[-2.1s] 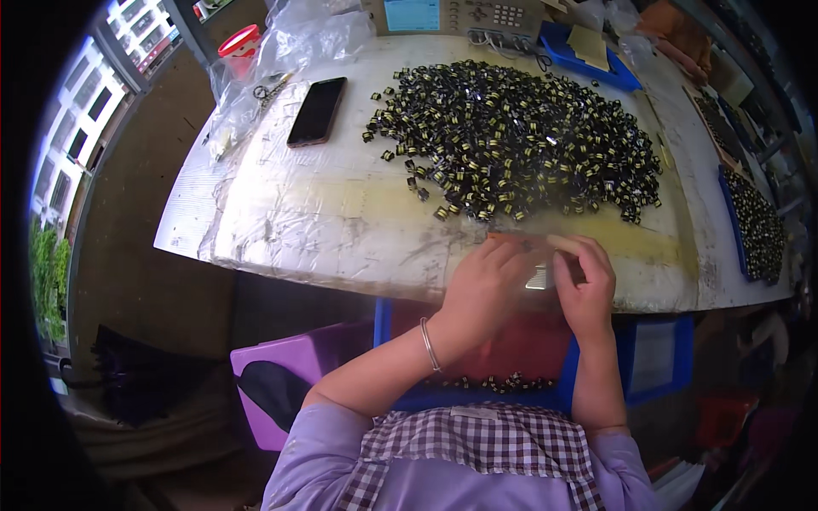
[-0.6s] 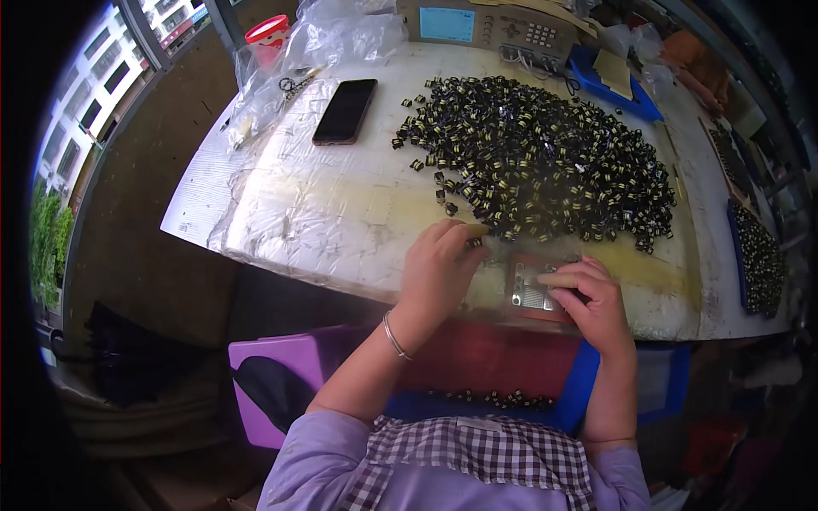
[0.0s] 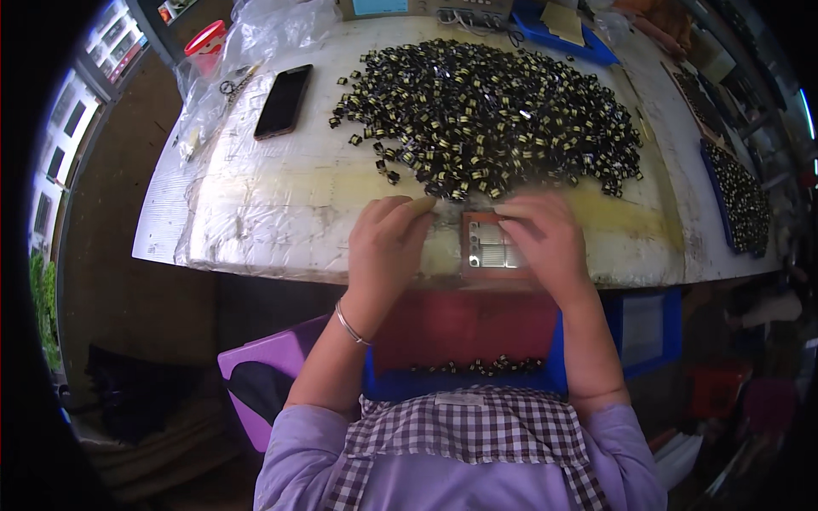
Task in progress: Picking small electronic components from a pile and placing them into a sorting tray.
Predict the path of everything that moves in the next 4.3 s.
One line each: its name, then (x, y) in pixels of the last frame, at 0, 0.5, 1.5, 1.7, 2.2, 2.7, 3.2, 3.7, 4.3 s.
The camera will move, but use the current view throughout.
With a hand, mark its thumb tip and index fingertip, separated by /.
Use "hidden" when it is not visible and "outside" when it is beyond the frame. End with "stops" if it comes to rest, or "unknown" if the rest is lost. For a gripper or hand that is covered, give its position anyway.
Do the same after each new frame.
small black and yellow component: hidden (529, 230) (501, 243) hidden hidden hidden hidden hidden hidden
small black and yellow component: hidden hidden (472, 194) (484, 238) hidden hidden hidden hidden hidden
small black and yellow component: hidden hidden hidden hidden (526, 201) (525, 225) (526, 226) (509, 245) (500, 246)
left hand: (428, 219)/(430, 203) (505, 254)/(510, 239) (471, 202)/(477, 185) (479, 245)/(477, 231) (504, 248)/(516, 229) (505, 248)/(516, 231) (505, 248)/(516, 232) (504, 249)/(513, 231) (483, 230)/(493, 208)
right hand: (510, 223)/(511, 208) (539, 235)/(539, 219) (511, 252)/(511, 238) (513, 233)/(512, 217) (530, 208)/(529, 186) (532, 234)/(532, 216) (528, 231)/(531, 216) (517, 246)/(517, 233) (515, 251)/(511, 240)

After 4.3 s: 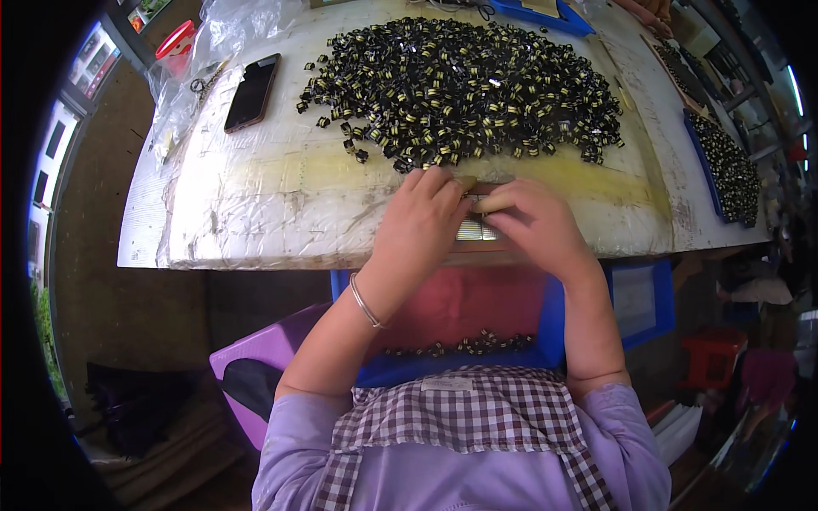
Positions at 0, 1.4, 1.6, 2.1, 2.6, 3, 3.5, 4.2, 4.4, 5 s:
small black and yellow component: hidden (495, 165) (494, 171) (489, 171) (494, 175) (500, 176) (481, 206) (484, 214) (481, 214) hidden
small black and yellow component: hidden hidden hidden hidden hidden (454, 168) (417, 191) (424, 188) (420, 188) (396, 194)
left hand: (458, 200)/(467, 177) (459, 217)/(464, 204) (459, 216)/(465, 203) (457, 214)/(462, 200) (404, 181)/(395, 154) (443, 177)/(442, 148) (429, 189)/(413, 176) (437, 188)/(425, 180) (431, 189)/(416, 184) (401, 196)/(405, 176)
right hand: (493, 221)/(487, 209) (496, 171)/(502, 159) (488, 179)/(497, 164) (485, 177)/(491, 167) (488, 183)/(494, 164) (496, 182)/(500, 165) (482, 213)/(483, 199) (490, 221)/(486, 205) (486, 221)/(487, 206) (468, 202)/(467, 184)

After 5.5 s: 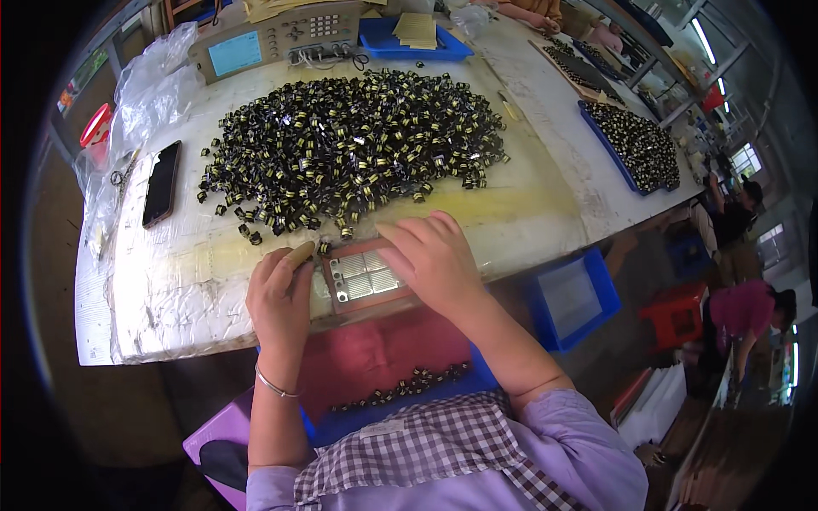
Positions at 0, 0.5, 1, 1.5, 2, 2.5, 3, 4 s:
small black and yellow component: hidden (392, 233) (394, 240) (396, 246) (378, 269) (366, 267) hidden hidden
left hand: (304, 267)/(302, 249) (316, 263)/(314, 244) (369, 274)/(369, 258) (376, 277)/(377, 259) (349, 257)/(345, 240) (315, 252)/(309, 234) (322, 257)/(319, 240) (365, 276)/(367, 262)
right hand: (389, 247)/(384, 224) (395, 238)/(387, 221) (397, 233)/(394, 214) (395, 253)/(389, 235) (385, 272)/(378, 262) (383, 272)/(374, 262) (366, 249)/(368, 235) (381, 250)/(380, 232)

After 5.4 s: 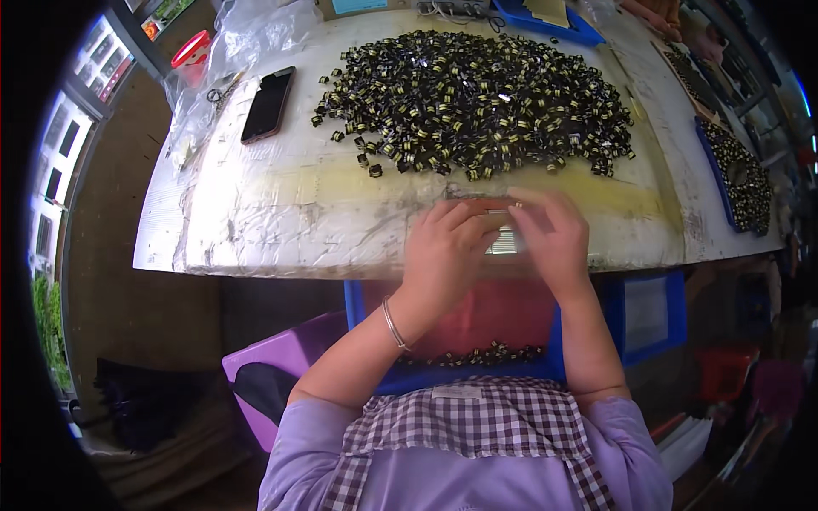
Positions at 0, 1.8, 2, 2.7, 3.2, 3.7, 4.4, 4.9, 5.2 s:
small black and yellow component: hidden hidden hidden (543, 181) (497, 225) (499, 247) hidden hidden hidden
small black and yellow component: hidden hidden hidden (408, 168) (407, 174) (419, 191) hidden hidden hidden
small black and yellow component: hidden hidden hidden hidden (513, 182) (513, 182) (509, 193) (518, 207) (515, 204)
left hand: (494, 236)/(498, 219) (491, 234)/(493, 221) (492, 234)/(494, 222) (409, 175)/(396, 170) (410, 183)/(397, 171) (426, 199)/(423, 176) (492, 235)/(482, 224) (498, 237)/(495, 223) (495, 232)/(494, 217)
right hand: (514, 208)/(521, 194) (549, 173)/(558, 170) (550, 177)/(560, 170) (541, 191)/(552, 176) (504, 228)/(502, 212) (505, 236)/(506, 226) (512, 200)/(522, 183) (522, 213)/(529, 193) (517, 211)/(522, 191)

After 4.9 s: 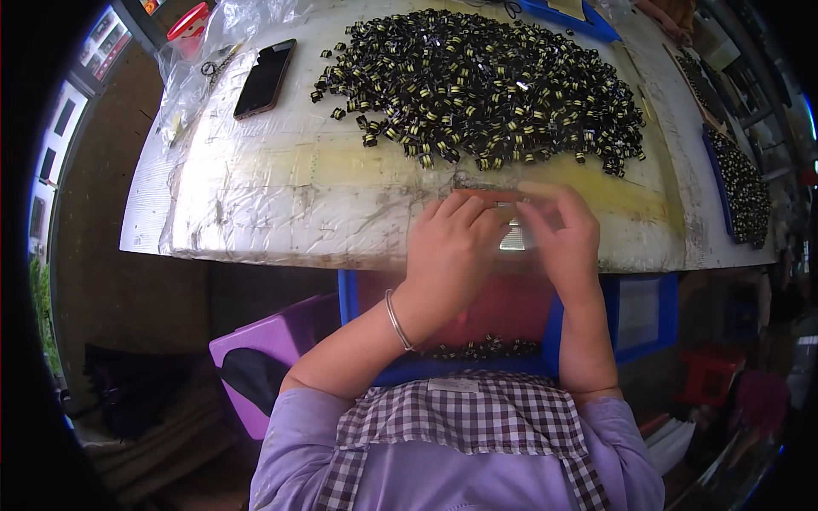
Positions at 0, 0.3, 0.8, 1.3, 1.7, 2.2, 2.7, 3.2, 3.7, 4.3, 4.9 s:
small black and yellow component: (525, 199) (523, 196) (526, 200) (501, 221) (495, 221) hidden hidden hidden hidden hidden hidden
small black and yellow component: hidden hidden hidden hidden hidden hidden (528, 172) (508, 181) (515, 207) (491, 218) hidden
left hand: (502, 229)/(500, 214) (500, 225)/(500, 209) (507, 227)/(505, 214) (425, 159)/(417, 150) (433, 173)/(426, 158) (439, 187)/(435, 164) (505, 230)/(510, 215) (488, 240)/(498, 225) (428, 180)/(426, 170) (466, 210)/(465, 195) (498, 224)/(496, 213)
right hand: (527, 205)/(536, 185) (523, 203)/(529, 182) (522, 206)/(527, 189) (504, 226)/(501, 213) (502, 230)/(500, 215) (518, 188)/(517, 166) (521, 180)/(528, 165) (501, 188)/(506, 172) (518, 217)/(514, 195) (500, 229)/(506, 215) (535, 174)/(545, 162)

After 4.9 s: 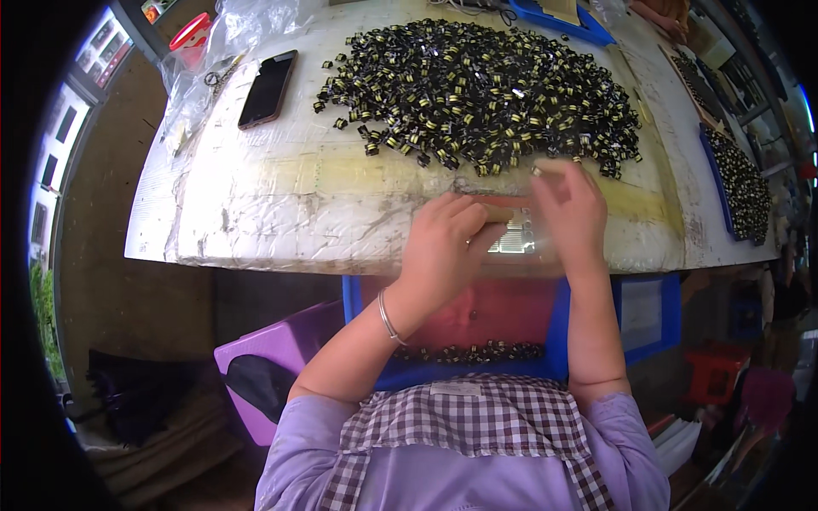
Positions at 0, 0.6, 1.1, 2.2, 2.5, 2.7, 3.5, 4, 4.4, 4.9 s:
small black and yellow component: (537, 171) (521, 206) (500, 227) hidden hidden hidden hidden hidden hidden hidden
left hand: (498, 229)/(497, 218) (486, 222)/(484, 208) (435, 167)/(426, 153) (427, 203)/(416, 198) (500, 224)/(503, 211) (509, 235)/(512, 219) (537, 267)/(542, 247) (525, 147)/(515, 90) (507, 159)/(489, 104) (477, 154)/(449, 88)
right hand: (534, 180)/(544, 167) (523, 216)/(524, 193) (510, 233)/(506, 219) (537, 190)/(544, 183) (530, 173)/(531, 152) (534, 186)/(536, 170) (530, 183)/(529, 165) (521, 178)/(526, 168) (522, 181)/(523, 168) (496, 176)/(499, 167)

